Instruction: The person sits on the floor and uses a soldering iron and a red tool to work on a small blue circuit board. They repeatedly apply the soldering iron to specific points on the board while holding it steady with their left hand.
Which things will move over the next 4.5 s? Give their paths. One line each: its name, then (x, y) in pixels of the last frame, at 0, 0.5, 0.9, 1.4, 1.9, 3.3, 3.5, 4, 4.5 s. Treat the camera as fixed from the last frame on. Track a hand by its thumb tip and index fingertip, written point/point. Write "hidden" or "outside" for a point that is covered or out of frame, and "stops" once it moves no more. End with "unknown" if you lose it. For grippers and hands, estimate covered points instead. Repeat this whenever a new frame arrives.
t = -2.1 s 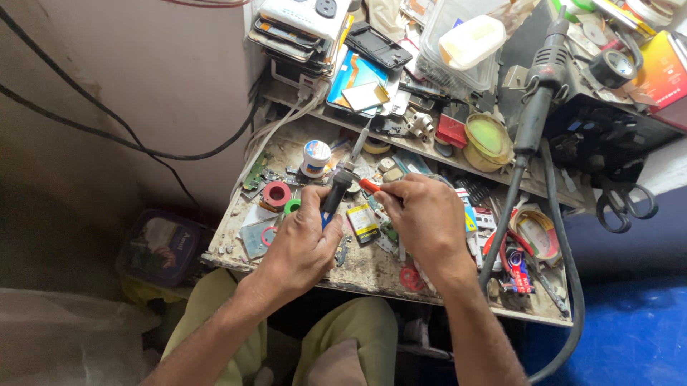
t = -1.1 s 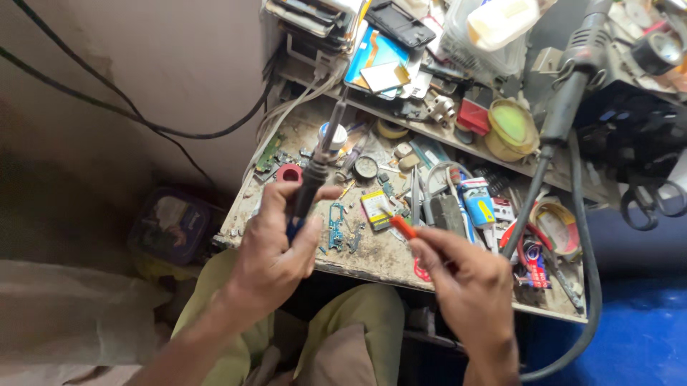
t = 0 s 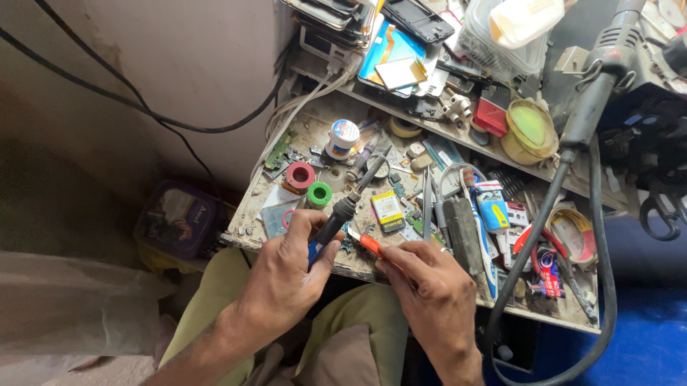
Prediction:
blue-handled soldering iron: (339, 216) (338, 215) (339, 215) (337, 214) (360, 231) (350, 275) (384, 286) (415, 290) (410, 291)
red craft knife: (391, 256) (396, 258) (394, 259) (414, 270) (410, 268) (414, 238) stops
left hand: (335, 245)/(322, 225) (335, 244)/(322, 223) (334, 244)/(323, 224) (334, 244)/(322, 223) (337, 265)/(338, 234) (344, 319)/(303, 251) (364, 347)/(345, 293) (356, 258)/(332, 247) (352, 256)/(335, 246)
right hand: (382, 265)/(382, 246) (386, 263)/(387, 246) (384, 265)/(387, 249) (404, 271)/(407, 252) (400, 270)/(404, 252) (343, 321)/(340, 293) (346, 322)/(363, 302) (417, 292)/(422, 270) (405, 294)/(417, 272)

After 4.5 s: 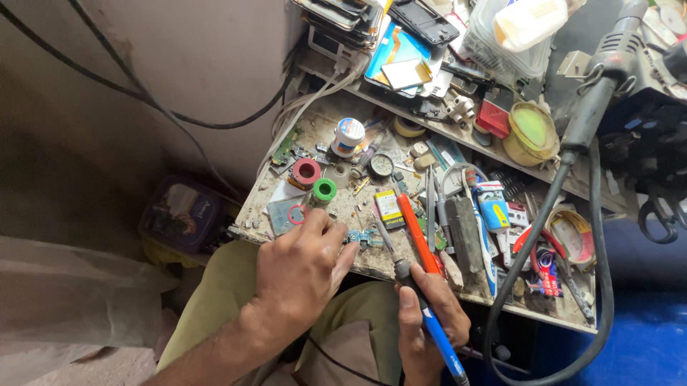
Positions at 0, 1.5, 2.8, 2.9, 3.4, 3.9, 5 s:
blue-handled soldering iron: (411, 286) (405, 289) (389, 297) stops
small blue circuit board: (362, 237) (337, 231) (337, 226) stops
left hand: (356, 249)/(339, 240) (338, 249)/(314, 245) (333, 249)/(315, 245) (333, 249)/(317, 244) (332, 249)/(315, 245) (333, 249)/(317, 242) (334, 248)/(319, 242)
right hand: (406, 289)/(419, 267) (402, 286)/(408, 268) (378, 295)/(388, 274) (381, 292)/(391, 273) (379, 294)/(389, 275) (380, 293)/(389, 274) (385, 290)/(394, 271)

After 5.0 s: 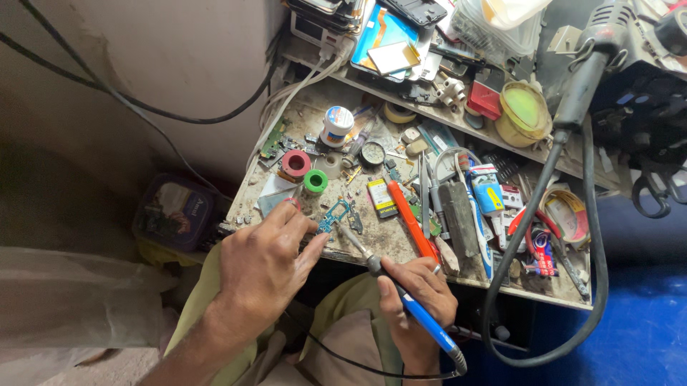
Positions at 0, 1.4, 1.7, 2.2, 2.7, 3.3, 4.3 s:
blue-handled soldering iron: (388, 280) (438, 296) (442, 300) (410, 288) (411, 279) stops
small blue circuit board: (333, 217) (346, 211) (342, 212) (335, 213) (329, 215) stops
left hand: (326, 239)/(311, 232) (372, 246)/(349, 243) (357, 242)/(348, 235) (357, 251)/(348, 245) (352, 253)/(346, 237) stops
right hand: (380, 278)/(389, 258) (431, 296)/(445, 273) (438, 303)/(450, 277) (404, 284)/(410, 265) (407, 275)/(412, 256) stops

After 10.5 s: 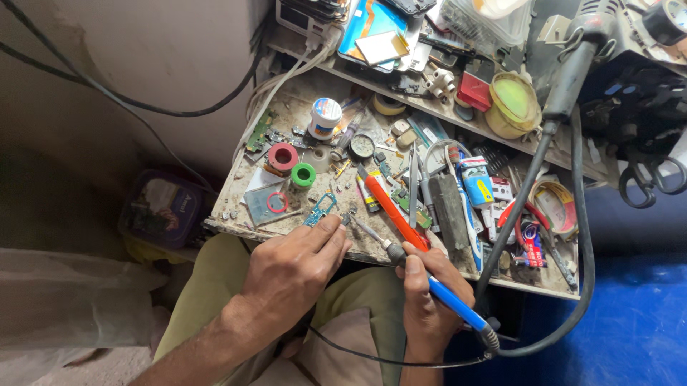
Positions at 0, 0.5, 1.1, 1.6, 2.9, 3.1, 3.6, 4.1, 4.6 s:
blue-handled soldering iron: (411, 268) (412, 269) (412, 268) (412, 268) (420, 267) (429, 269) (450, 266) (449, 263) (432, 265)
left hand: (345, 247)/(339, 229) (346, 248)/(339, 229) (345, 248)/(340, 229) (345, 247)/(339, 228) (347, 245)/(342, 230) (346, 237)/(341, 221) (325, 228)/(348, 211) (340, 240)/(329, 235) (329, 261)/(327, 250)
right hand: (413, 258)/(411, 245) (413, 258)/(411, 245) (412, 257)/(410, 245) (413, 257)/(410, 246) (422, 258)/(420, 243) (435, 261)/(432, 242) (437, 283)/(458, 245) (434, 276)/(451, 247) (415, 268)/(436, 241)

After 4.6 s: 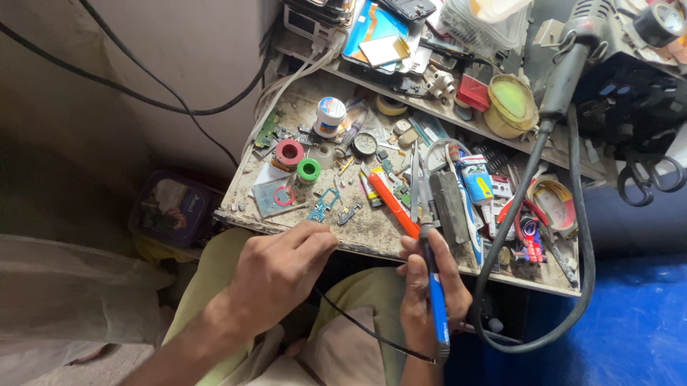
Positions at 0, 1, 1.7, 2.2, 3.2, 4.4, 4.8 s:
blue-handled soldering iron: (430, 255) (406, 263) (411, 263) (409, 264) (403, 266) (407, 262) (407, 261)
small blue circuit board: (323, 206) (329, 195) (330, 193) (331, 192) (334, 193) hidden hidden
left hand: (332, 248)/(330, 238) (344, 223)/(333, 212) (348, 223)/(333, 219) (351, 230)/(333, 219) (349, 209)/(333, 214) (343, 212)/(338, 209) (339, 213)/(337, 210)
right hand: (414, 258)/(434, 232) (400, 259)/(405, 244) (408, 259)/(409, 241) (405, 260)/(408, 243) (395, 262)/(403, 245) (401, 257)/(405, 241) (403, 255)/(406, 238)

